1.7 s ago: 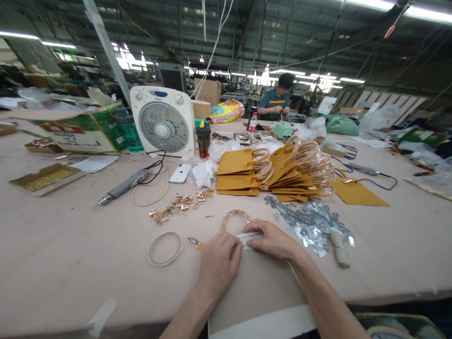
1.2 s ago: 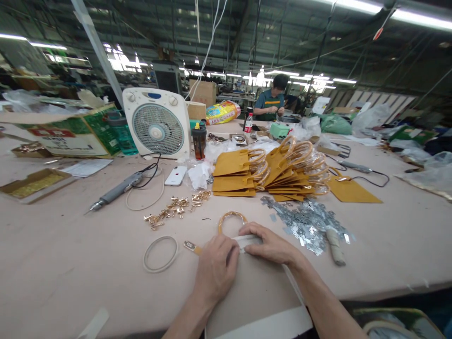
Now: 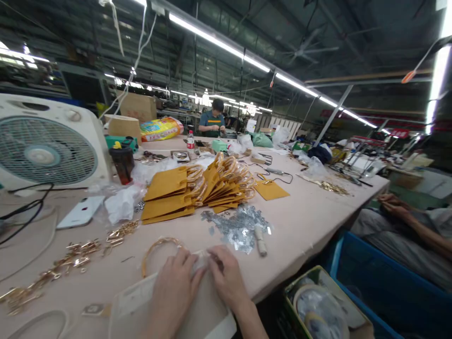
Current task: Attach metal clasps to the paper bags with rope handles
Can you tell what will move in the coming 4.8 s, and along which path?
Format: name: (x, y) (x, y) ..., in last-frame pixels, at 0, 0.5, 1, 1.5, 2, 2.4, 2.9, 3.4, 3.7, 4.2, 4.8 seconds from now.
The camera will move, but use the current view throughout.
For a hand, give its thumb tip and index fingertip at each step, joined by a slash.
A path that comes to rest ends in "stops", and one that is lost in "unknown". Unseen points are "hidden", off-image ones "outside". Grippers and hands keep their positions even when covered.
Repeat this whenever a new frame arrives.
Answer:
beige bag panel with ring handle: (173, 309) (171, 311) (171, 306) (173, 320) (172, 332) (172, 331) (171, 325) (169, 312) (168, 314) (165, 336) (163, 332)
small slotted metal plate: hidden hidden hidden (213, 228) (205, 260) (199, 265) (198, 264) (200, 266) stops
left hand: (199, 268)/(198, 262) (198, 271)/(201, 267) (197, 268)/(199, 267) (200, 269)/(199, 267) (205, 277)/(198, 261) (203, 274)/(197, 262) (200, 274)/(198, 261) (201, 275)/(199, 258) (201, 277)/(199, 259) (140, 299)/(143, 272) (123, 320)/(127, 301)
right hand: (213, 260)/(207, 254) (225, 231)/(222, 227) (211, 233)/(207, 229) (213, 230)/(212, 229) (205, 259)/(204, 260) (198, 263)/(196, 264) (201, 260)/(199, 258) (220, 232)/(216, 226) (211, 233)/(208, 227) (211, 234)/(211, 232) (210, 235)/(208, 231)

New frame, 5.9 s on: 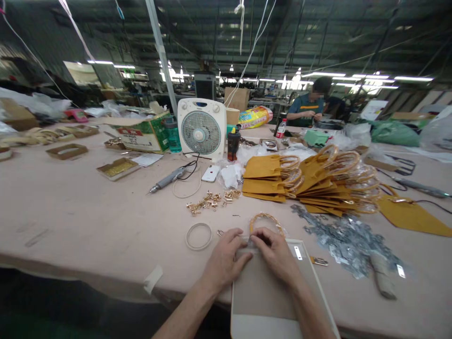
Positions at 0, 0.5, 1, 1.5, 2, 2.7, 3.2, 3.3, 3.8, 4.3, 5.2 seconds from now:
beige bag panel with ring handle: (275, 287) (273, 286) (273, 284) (276, 284) (288, 267) (293, 269) (288, 274) (289, 281) (281, 290) (279, 289) (271, 284)
small slotted metal plate: (251, 239) (245, 248) (246, 249) (249, 247) hidden hidden hidden hidden hidden hidden hidden
metal clasp backing plate: hidden hidden hidden hidden hidden hidden hidden hidden (344, 260) (281, 247) (272, 248)
left hand: (249, 256)/(249, 247) (254, 260)/(250, 242) (251, 258)/(249, 240) (252, 255)/(251, 238) (273, 260)/(279, 247) (274, 260)/(280, 246) (273, 259)/(277, 245) (271, 260)/(276, 246) (268, 250)/(271, 239) stops
right hand: (253, 236)/(251, 239) (249, 244)/(247, 250) (249, 242)/(245, 237) (320, 247)/(309, 243) (318, 249)/(307, 250) (356, 253)/(351, 251) (348, 253)/(345, 253) (346, 254)/(343, 254) (342, 252)/(345, 258) (287, 243)/(284, 243) (279, 249)/(274, 250)

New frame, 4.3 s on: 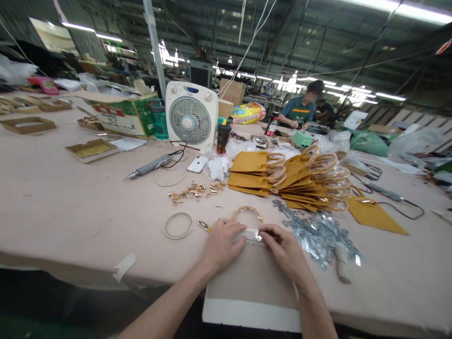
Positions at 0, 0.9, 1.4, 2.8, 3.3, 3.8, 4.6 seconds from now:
beige bag panel with ring handle: (251, 275) (244, 271) (244, 270) (249, 271) (252, 270) (255, 270) (254, 266)
metal clasp backing plate: (258, 236) (249, 238) (248, 237) (254, 239) stops
right hand: (263, 233)/(261, 233) (256, 239)/(251, 239) (255, 239)/(249, 237) (260, 238)/(255, 238) (262, 238)/(259, 239) stops

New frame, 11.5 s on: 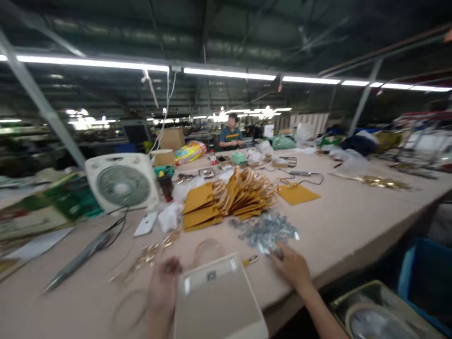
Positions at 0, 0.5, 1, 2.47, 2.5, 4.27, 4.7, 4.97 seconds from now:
beige bag panel with ring handle: (215, 301) (215, 301) (215, 301) (209, 314) (208, 313) (201, 313) (203, 318) (204, 320)
tape-wrapped hand tool: (278, 251) (274, 254) (275, 256) (235, 253) (233, 252) hidden (224, 258) (219, 252)
right hand: (274, 257)/(276, 256) (274, 254)/(277, 258) (272, 255)/(276, 257) (241, 235)/(238, 237) (238, 235)/(236, 238) unknown

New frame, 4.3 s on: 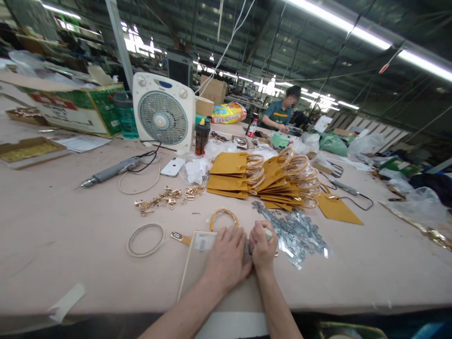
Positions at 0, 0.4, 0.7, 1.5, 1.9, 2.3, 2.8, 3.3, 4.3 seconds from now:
beige bag panel with ring handle: (220, 281) (221, 283) (223, 283) (225, 283) (225, 282) (222, 284) (221, 287) (226, 289) (227, 281)
tape-wrapped hand tool: hidden (266, 245) (262, 235) (271, 243) (265, 244) (256, 253) (256, 252) (248, 249) (232, 252)
left hand: (252, 260)/(248, 237) (256, 268)/(249, 238) (256, 270)/(249, 240) (256, 268)/(248, 240) (256, 270)/(248, 240) (247, 270)/(244, 238) (225, 259)/(229, 250) (220, 257)/(225, 249) (221, 252)/(224, 246)

